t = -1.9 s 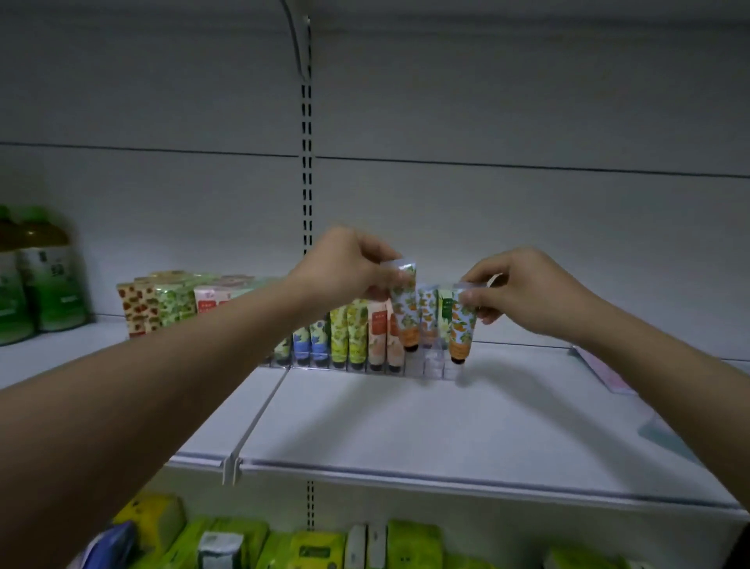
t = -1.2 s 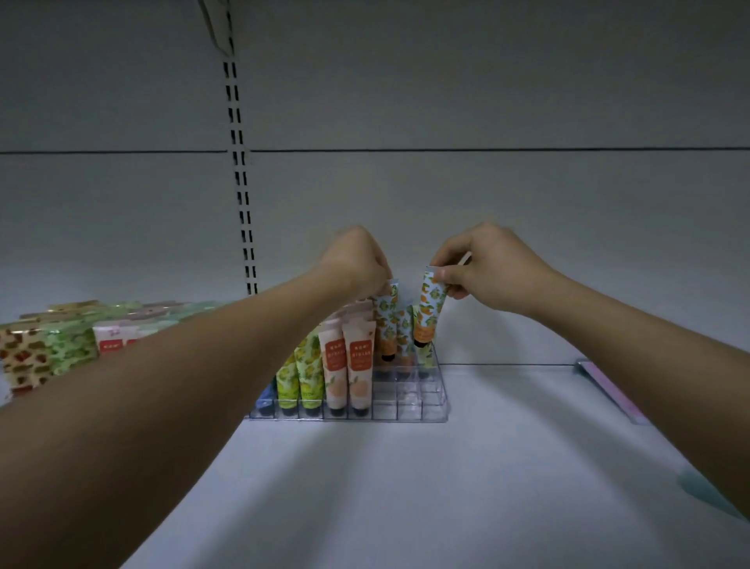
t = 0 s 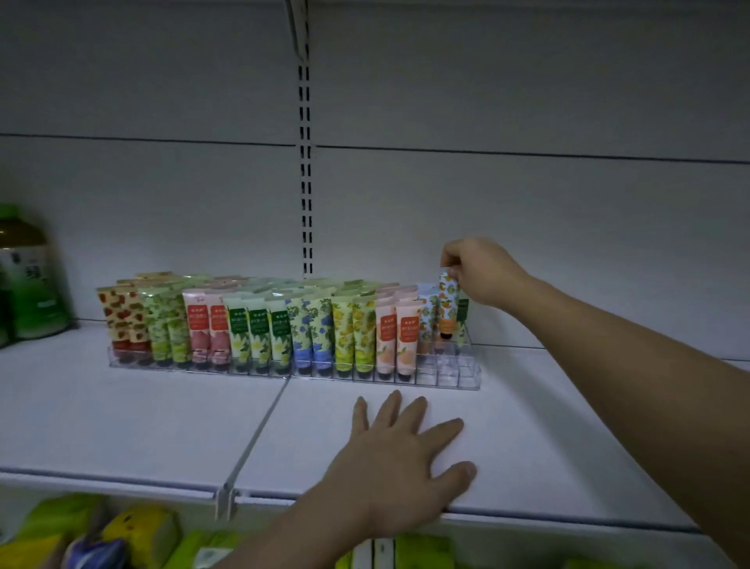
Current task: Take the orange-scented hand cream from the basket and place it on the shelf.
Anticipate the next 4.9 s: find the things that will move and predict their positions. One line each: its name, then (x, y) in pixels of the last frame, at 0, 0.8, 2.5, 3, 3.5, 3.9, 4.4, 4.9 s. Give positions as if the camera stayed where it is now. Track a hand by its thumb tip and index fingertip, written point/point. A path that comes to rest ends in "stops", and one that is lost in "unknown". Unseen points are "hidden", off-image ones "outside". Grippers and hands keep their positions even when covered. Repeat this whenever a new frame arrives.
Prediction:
orange-print hand cream tube: (448, 303) (441, 326) stops
orange-print hand cream tube: hidden hidden hidden outside outside outside (374, 430) (446, 303)
orange-print hand cream tube: hidden hidden outside outside outside outside (477, 417) (485, 312)
left hand: (470, 463)/(464, 411) (431, 435)/(417, 430) unknown
right hand: (455, 269)/(447, 272) (413, 307)/(418, 317) unknown

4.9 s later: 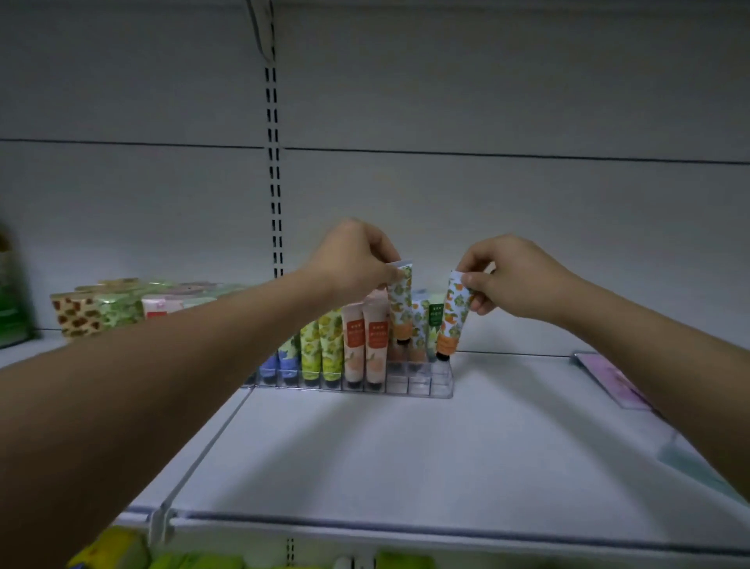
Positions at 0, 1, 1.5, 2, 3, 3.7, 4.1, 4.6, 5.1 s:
orange-print hand cream tube: (401, 303) (399, 334) stops
orange-print hand cream tube: (454, 314) (419, 333) stops
left hand: (401, 274)/(397, 271) (390, 286)/(400, 287) (374, 274)/(368, 263) (188, 508)/(208, 493) outside outside outside outside outside
right hand: (466, 273)/(458, 280) (424, 295)/(418, 298) (411, 282)/(406, 273) (214, 450)/(223, 466) outside outside outside outside outside

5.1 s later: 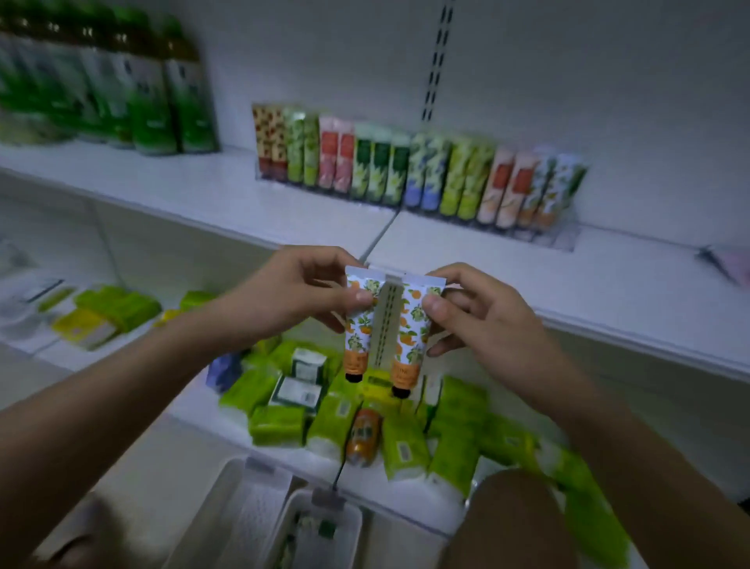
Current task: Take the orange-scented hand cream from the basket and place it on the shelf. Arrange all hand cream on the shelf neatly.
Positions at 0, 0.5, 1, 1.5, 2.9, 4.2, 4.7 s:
orange-print hand cream tube: (360, 323) (527, 163) (562, 152) (546, 167) (545, 188) stops
orange-print hand cream tube: (412, 334) (623, 178) (624, 163) (611, 161) (567, 192) stops
left hand: (369, 305)/(367, 293) (550, 130)/(550, 109) (576, 116)/(573, 95) (550, 142)/(548, 125) (476, 183)/(492, 168) outside (293, 555)/(297, 567)
right hand: (426, 297)/(420, 296) (648, 132)/(657, 113) (653, 131)/(665, 109) (643, 138)/(653, 117) (641, 114)/(617, 130) outside (348, 564)/(342, 546)

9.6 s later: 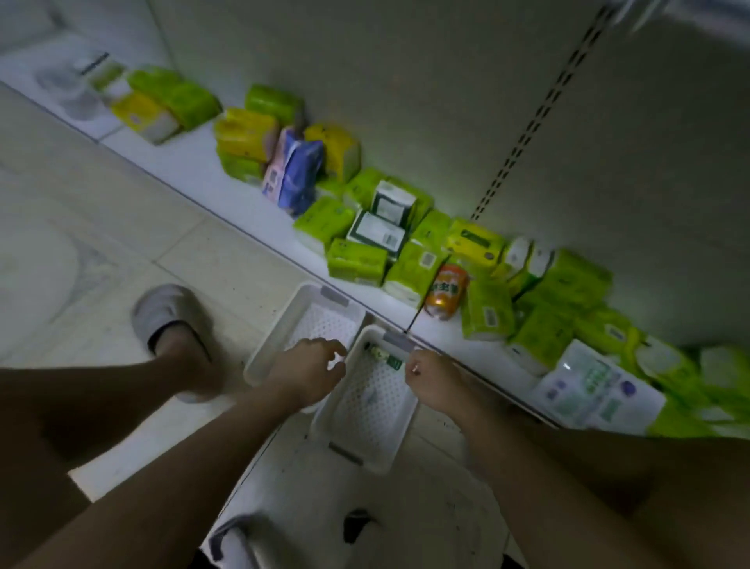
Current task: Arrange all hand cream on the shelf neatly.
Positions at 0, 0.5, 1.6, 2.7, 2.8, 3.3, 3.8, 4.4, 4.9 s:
green floral hand cream tube: (387, 358) (376, 353) (505, 337) outside outside outside outside stops
left hand: (345, 362)/(347, 351) (357, 412)/(356, 395) (504, 256)/(513, 252) outside outside outside outside outside outside
right hand: (410, 372)/(412, 382) (386, 372)/(389, 359) (504, 343)/(514, 312) outside outside outside unknown

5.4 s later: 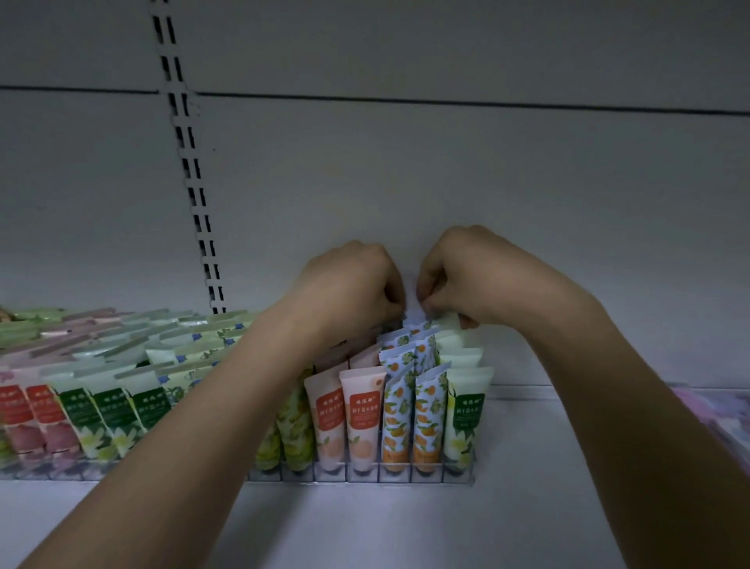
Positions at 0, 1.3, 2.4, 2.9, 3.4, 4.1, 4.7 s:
orange-print hand cream tube: (396, 422) (396, 422) (396, 422) (396, 422) (396, 422) (399, 426) (396, 444)
left hand: (401, 307)/(405, 302) (417, 347)/(412, 342) (407, 315)/(410, 328) (414, 372)/(422, 354) (409, 378)/(407, 364) (401, 378)/(408, 358) (432, 386)/(426, 362)
right hand: (431, 305)/(424, 304) (432, 329)/(434, 323) (477, 284)/(467, 291) (469, 339)/(460, 343) (489, 315)/(474, 314) (453, 375)/(443, 356) (473, 366)/(463, 360)

